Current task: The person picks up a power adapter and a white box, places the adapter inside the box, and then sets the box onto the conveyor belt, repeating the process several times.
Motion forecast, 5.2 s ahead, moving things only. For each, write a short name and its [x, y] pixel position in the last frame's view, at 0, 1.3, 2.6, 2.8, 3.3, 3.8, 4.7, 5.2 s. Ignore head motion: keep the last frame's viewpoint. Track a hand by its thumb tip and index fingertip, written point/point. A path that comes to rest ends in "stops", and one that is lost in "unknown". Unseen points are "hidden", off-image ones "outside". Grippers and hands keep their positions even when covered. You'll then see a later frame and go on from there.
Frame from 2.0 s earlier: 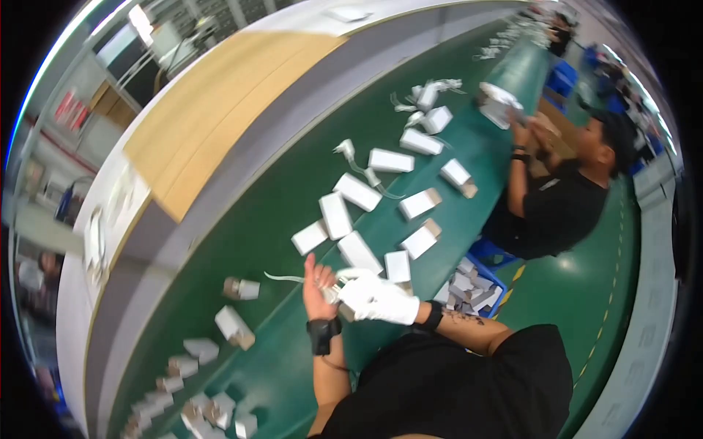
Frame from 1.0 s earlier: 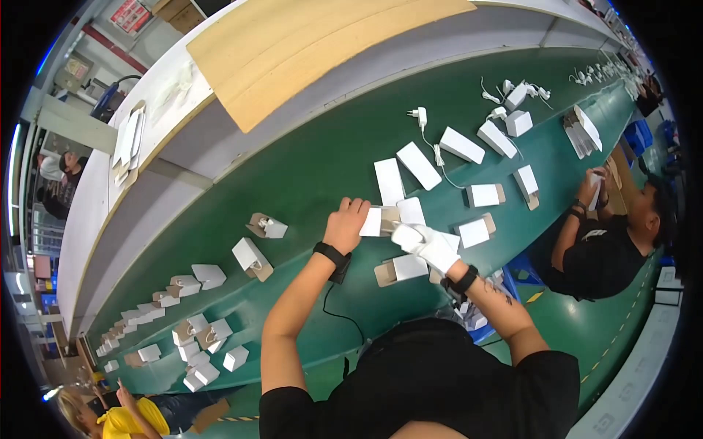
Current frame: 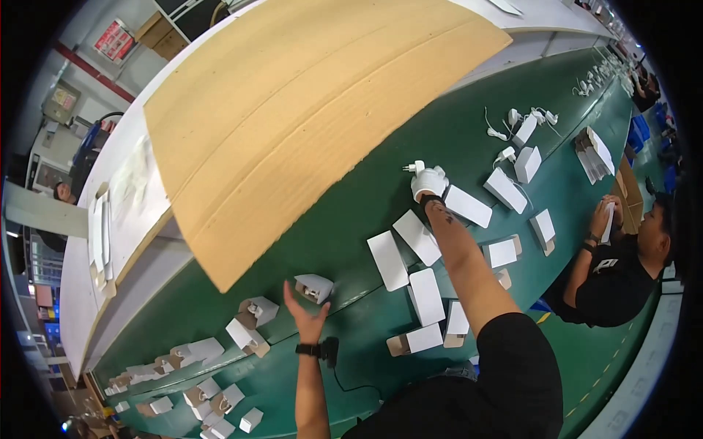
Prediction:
white cardboard box: [388, 261] [388, 261] [412, 375] [426, 370] [313, 303] [367, 326] stops
white power adapter with cord: [418, 168] [409, 317] [425, 372] hidden hidden hidden hidden hidden
white power adapter with cord: [506, 155] [506, 155] [506, 155] [506, 155] [467, 168] [466, 168] [451, 365] [473, 303]
left hand: [329, 302]/[295, 284] [386, 292]/[406, 278] [415, 378]/[410, 342] [434, 371]/[428, 335] [320, 298]/[286, 285] [417, 294]/[396, 280] [431, 325]/[422, 302] [462, 275]/[463, 249]
right hand: [416, 170]/[428, 168] [403, 326]/[400, 305] [426, 370]/[425, 364] [426, 363]/[423, 356] [461, 160]/[471, 161] [460, 164]/[456, 163] [445, 356]/[437, 338] [472, 302]/[462, 294]

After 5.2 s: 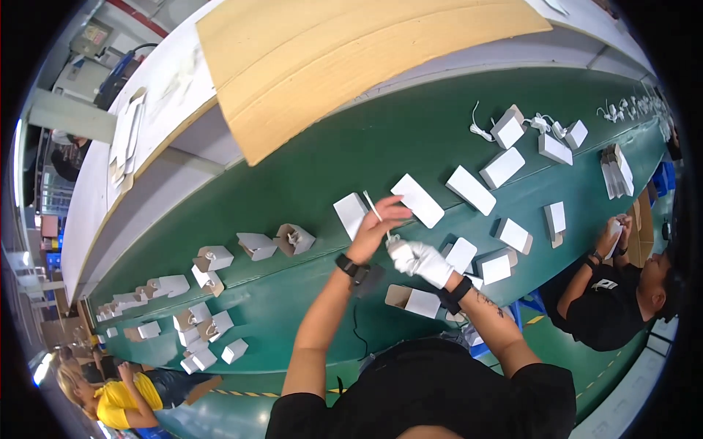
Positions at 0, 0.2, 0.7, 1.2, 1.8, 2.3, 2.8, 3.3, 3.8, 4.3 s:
white cardboard box: [351, 214] [364, 228] [379, 258] [414, 300] [323, 224] [296, 241] stops
white cardboard box: [417, 200] [417, 200] [417, 200] [417, 200] [417, 200] [417, 200] [417, 200] [417, 200] [373, 215] [427, 283]
white cardboard box: [507, 127] [507, 127] [507, 127] [507, 127] [501, 127] [501, 182] stops
white power adapter with cord: [400, 251] [434, 242] [441, 314] [425, 307] hidden hidden hidden hidden hidden hidden
white power adapter with cord: [539, 123] [539, 123] [539, 123] [539, 123] [539, 123] [504, 140] [513, 173] [441, 270] [473, 265] [465, 311]
left hand: [395, 222]/[402, 198] [357, 220]/[364, 195] [384, 278]/[378, 242] [419, 318]/[419, 278] [337, 231]/[312, 210] [291, 267]/[242, 255] [392, 258]/[400, 246] [409, 232]/[406, 212] [364, 231]/[370, 202] [423, 303]/[424, 259]
right hand: [403, 258]/[396, 249] [431, 247]/[423, 239] [459, 317]/[440, 298] [436, 307]/[435, 297] [476, 140]/[477, 130] [498, 134]/[504, 144] [519, 175]/[502, 159] [413, 270]/[407, 255] [472, 257]/[447, 246] [447, 293]/[445, 280]

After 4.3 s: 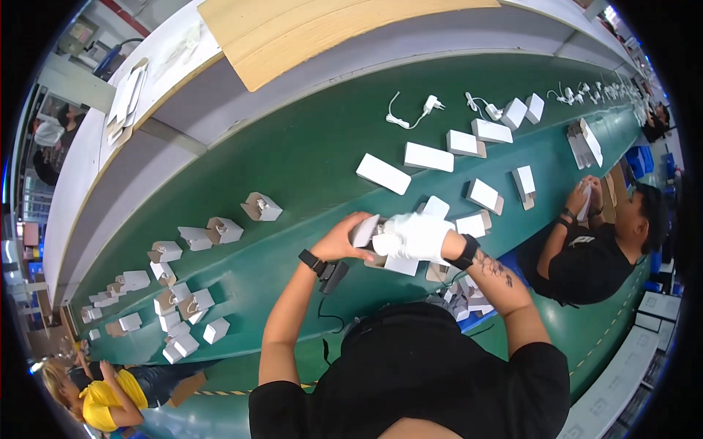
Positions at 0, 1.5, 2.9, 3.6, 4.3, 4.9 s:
white cardboard box: [366, 233] [269, 197] stops
white cardboard box: [383, 173] [383, 173] [368, 186] [402, 194] [308, 178] [308, 178]
white power adapter with cord: [431, 104] [445, 156] [433, 206] [420, 192] hidden hidden
white power adapter with cord: [493, 112] [493, 112] [493, 112] [493, 112] [478, 111] [422, 231]
left hand: [372, 260]/[373, 218] [394, 195]/[416, 198] [374, 214]/[371, 180] [413, 217]/[404, 181] [352, 197]/[335, 184] [414, 192]/[410, 177]
right hand: [393, 247]/[391, 234] [444, 152]/[438, 142] [456, 202]/[428, 197] [421, 204]/[413, 196] [474, 112]/[478, 108] [422, 231]/[415, 224]

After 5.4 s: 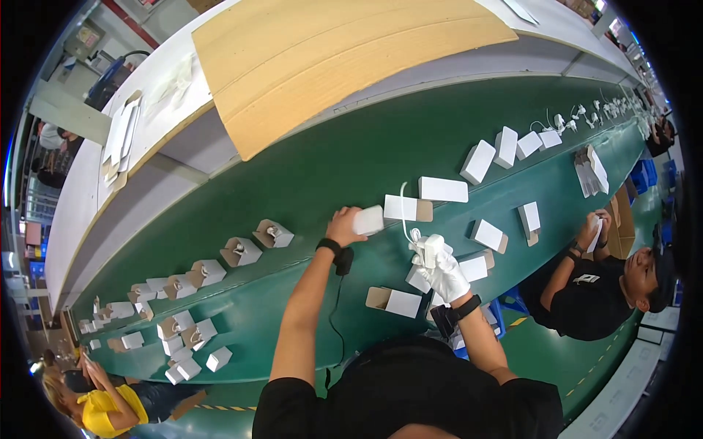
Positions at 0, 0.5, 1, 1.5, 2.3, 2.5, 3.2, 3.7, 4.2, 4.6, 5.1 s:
white cardboard box: [368, 221] [379, 251] [305, 223] [272, 239] [272, 239] [272, 239] [272, 239] [272, 239] [272, 239] [272, 239] [320, 270]
white cardboard box: [406, 209] [406, 209] [406, 209] [413, 206] [446, 267] [446, 267] [465, 257] [481, 272] stops
white cardboard box: [443, 189] [443, 189] [432, 193] [480, 242] [461, 249] [461, 249] hidden hidden hidden hidden hidden
white cardboard box: [477, 161] [477, 161] [477, 161] [477, 161] [456, 165] [463, 170] [489, 243] hidden hidden hidden hidden
white cardboard box: [505, 147] [505, 147] [505, 147] [505, 147] [487, 147] [500, 154] [510, 240] hidden hidden hidden hidden
white power adapter with cord: [424, 252] [395, 248] hidden hidden hidden hidden hidden hidden hidden hidden hidden
left hand: [357, 248]/[356, 210] [395, 275]/[392, 237] [326, 226]/[290, 200] [403, 231]/[406, 195] [445, 194]/[441, 164] [451, 196]/[445, 165] [459, 263]/[470, 247] [330, 349]/[326, 342] [348, 368]/[336, 358] [287, 305]/[262, 301] [317, 279]/[287, 256]
right hand: [437, 255]/[423, 241] [402, 260]/[398, 248] [438, 195]/[437, 169] [477, 253]/[497, 228] [472, 168]/[487, 164] [486, 184]/[501, 172] [509, 244]/[507, 238] [513, 234]/[515, 226] [510, 245]/[515, 234] [518, 272]/[520, 259] [387, 312]/[393, 267]

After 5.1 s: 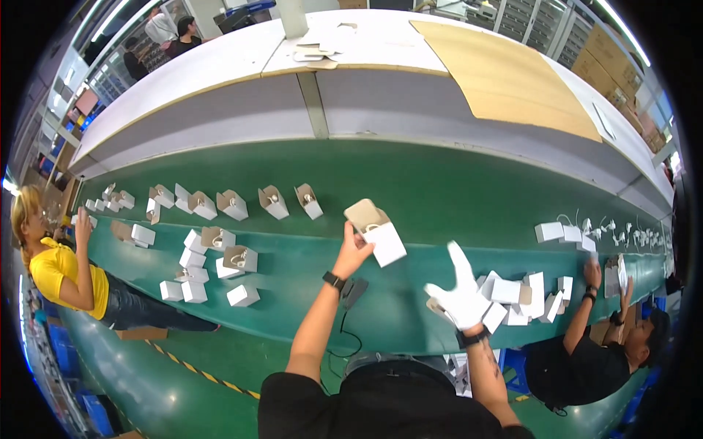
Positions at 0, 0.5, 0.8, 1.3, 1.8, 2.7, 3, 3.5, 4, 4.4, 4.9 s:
white cardboard box: [309, 201] [309, 201] [309, 201] [309, 201] [309, 201] [309, 201] [309, 201] [344, 257] [379, 259] [396, 272] [422, 279]
white cardboard box: [379, 235] [385, 266] [394, 262] [382, 254] [337, 221] [324, 197] stops
left hand: [370, 242]/[353, 213] [384, 275]/[377, 253] [395, 262]/[387, 241] [391, 276]/[368, 234] [361, 240]/[346, 220] [283, 223]/[252, 215] [281, 226]/[256, 202] [341, 254]/[332, 229] [375, 255]/[370, 234] [395, 269]/[400, 261] [432, 289]/[417, 253]
right hand: [431, 284]/[451, 247] [384, 271]/[394, 244] [393, 251]/[395, 234] [382, 250]/[382, 236] [347, 230]/[335, 214] [367, 233]/[364, 209] [462, 211]/[459, 196] [356, 251]/[359, 210] [387, 271]/[401, 231] [407, 281]/[410, 257] [432, 270]/[434, 249]

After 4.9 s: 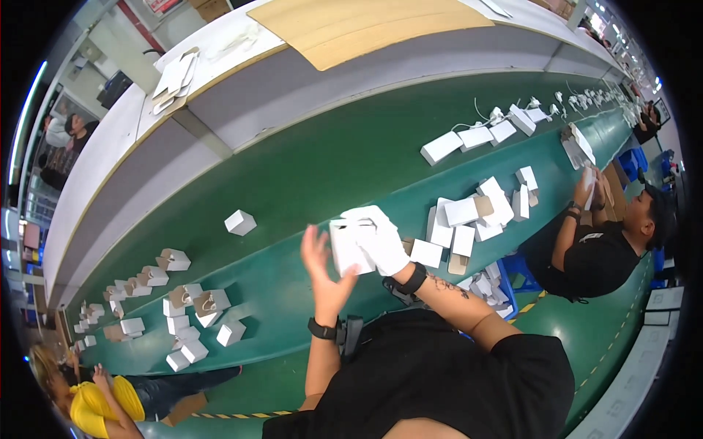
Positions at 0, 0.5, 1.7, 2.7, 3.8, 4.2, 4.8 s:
white cardboard box: [350, 247] [350, 253] [263, 223] [258, 220] stops
white cardboard box: [442, 148] [442, 148] [442, 148] [442, 148] [420, 164] [440, 177] [389, 163]
white power adapter with cord: [495, 114] [495, 114] [495, 114] [493, 88] [497, 168] [458, 181] hidden
left hand: [353, 259]/[323, 234] [365, 270]/[328, 229] [267, 225]/[243, 214] [408, 175]/[404, 170] [425, 177]/[415, 150] [446, 203]/[443, 168] [396, 173]/[377, 153]
right hand: [346, 241]/[343, 219] [352, 247]/[338, 225] [502, 129]/[502, 134] [495, 87]/[488, 82] [513, 166]/[487, 165] [464, 191]/[459, 174] [470, 135]/[468, 131]

